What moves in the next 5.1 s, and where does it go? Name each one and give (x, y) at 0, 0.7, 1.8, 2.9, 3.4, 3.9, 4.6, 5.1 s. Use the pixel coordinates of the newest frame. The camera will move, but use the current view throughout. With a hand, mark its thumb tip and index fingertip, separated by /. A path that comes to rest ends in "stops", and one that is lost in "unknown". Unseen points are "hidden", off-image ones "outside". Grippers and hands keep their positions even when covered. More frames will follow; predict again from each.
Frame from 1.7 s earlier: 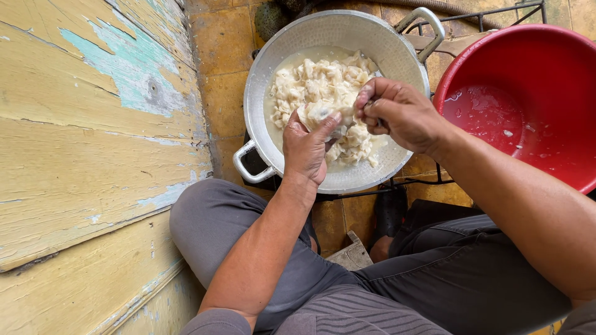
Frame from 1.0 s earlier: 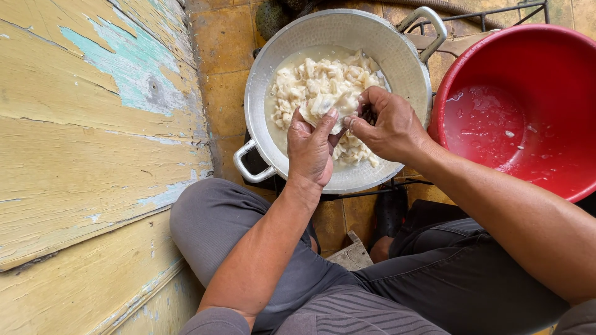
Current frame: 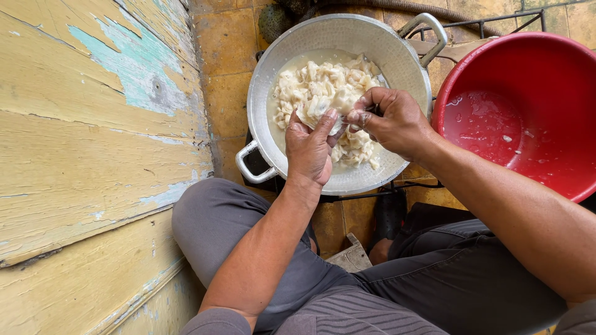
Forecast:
chunk of white soursop pulp: (323, 115) (327, 114) (336, 114) (315, 99) (343, 117) (348, 127) (340, 120) (315, 113)
left hand: (335, 113)/(316, 100) (342, 113)/(326, 100) (350, 115)/(343, 108) (318, 102)/(315, 91) (339, 114)/(345, 106) (343, 113)/(351, 115) (341, 118)/(342, 108) (310, 106)/(310, 102)
right hand: (355, 116)/(359, 114) (356, 110)/(359, 108) (358, 109)/(361, 109) (387, 112)/(389, 112) (357, 117)/(361, 105) (369, 110)/(365, 108) (367, 107)/(367, 105) (369, 112)/(366, 107)

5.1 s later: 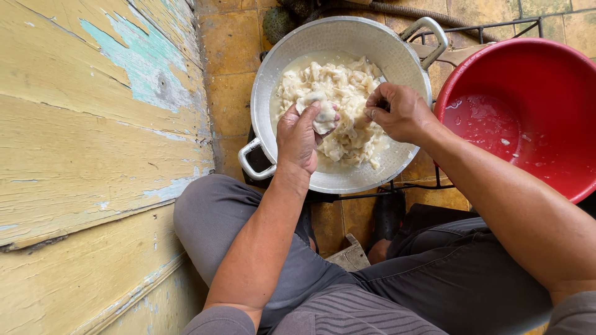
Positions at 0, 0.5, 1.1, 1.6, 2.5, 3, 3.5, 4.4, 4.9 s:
chunk of white soursop pulp: (319, 113) (321, 110) (322, 112) (322, 111) (318, 111) (324, 113) (339, 112) (354, 128) (346, 121)
left hand: (315, 105)/(315, 101) (312, 105)/(315, 101) (305, 103)/(310, 104) (292, 96)/(311, 100) (285, 100)/(310, 93) (300, 99)/(313, 97) (333, 113)/(337, 103) (354, 138)/(362, 123) (346, 131)/(347, 110)
right hand: (373, 113)/(370, 108) (376, 82)/(367, 96) (371, 77)/(362, 80) (373, 81)/(367, 91) (572, 91)/(581, 107) unknown

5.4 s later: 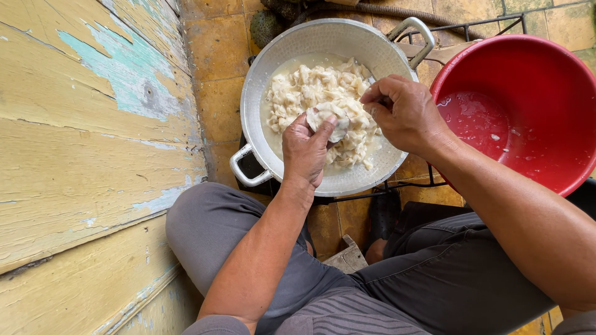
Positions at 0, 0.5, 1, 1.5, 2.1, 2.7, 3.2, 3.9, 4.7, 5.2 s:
left hand: (331, 123)/(329, 113) (339, 123)/(342, 121) (335, 125)/(330, 115) (346, 124)/(332, 109) (328, 125)/(330, 109) (329, 123)/(329, 111) (331, 120)/(339, 121) (336, 121)/(339, 134) (348, 129)/(340, 114) (331, 121)/(328, 105)
right hand: (369, 110)/(365, 103) (349, 123)/(350, 120) (355, 122)/(356, 123) (363, 113)/(361, 112) (371, 109)/(368, 105) (368, 110)/(368, 111) (346, 122)/(351, 118) (349, 121)/(348, 122) (367, 120)/(360, 116) (375, 111)/(371, 105)

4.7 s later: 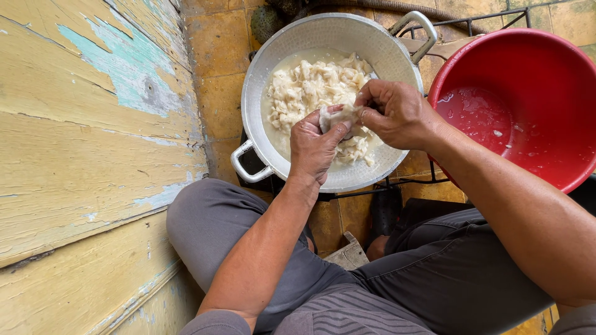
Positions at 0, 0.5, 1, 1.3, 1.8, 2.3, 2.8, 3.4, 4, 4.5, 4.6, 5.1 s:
chunk of white soursop pulp: (336, 117) (335, 112) (332, 113) (332, 115) (342, 114) (323, 102) hidden hidden hidden hidden hidden hidden
left hand: (348, 125)/(341, 110) (332, 117)/(329, 100) (329, 119)/(326, 103) (327, 115)/(328, 103) (323, 112)/(336, 108) (319, 109)/(324, 102) (357, 130)/(360, 133) (302, 84)/(305, 82) (339, 91)/(333, 85) (323, 64)/(319, 68) (318, 71)/(317, 74) (318, 140)/(308, 150)
right hand: (368, 115)/(360, 112) (376, 106)/(372, 101) (357, 116)/(356, 109) (361, 110)/(361, 104) (359, 105)/(360, 101) (379, 96)/(373, 95) (411, 85)/(402, 82) (479, 70)/(470, 65) (531, 76)/(529, 70) (522, 86)/(520, 82) (516, 87)/(514, 84) (503, 88)/(497, 85)

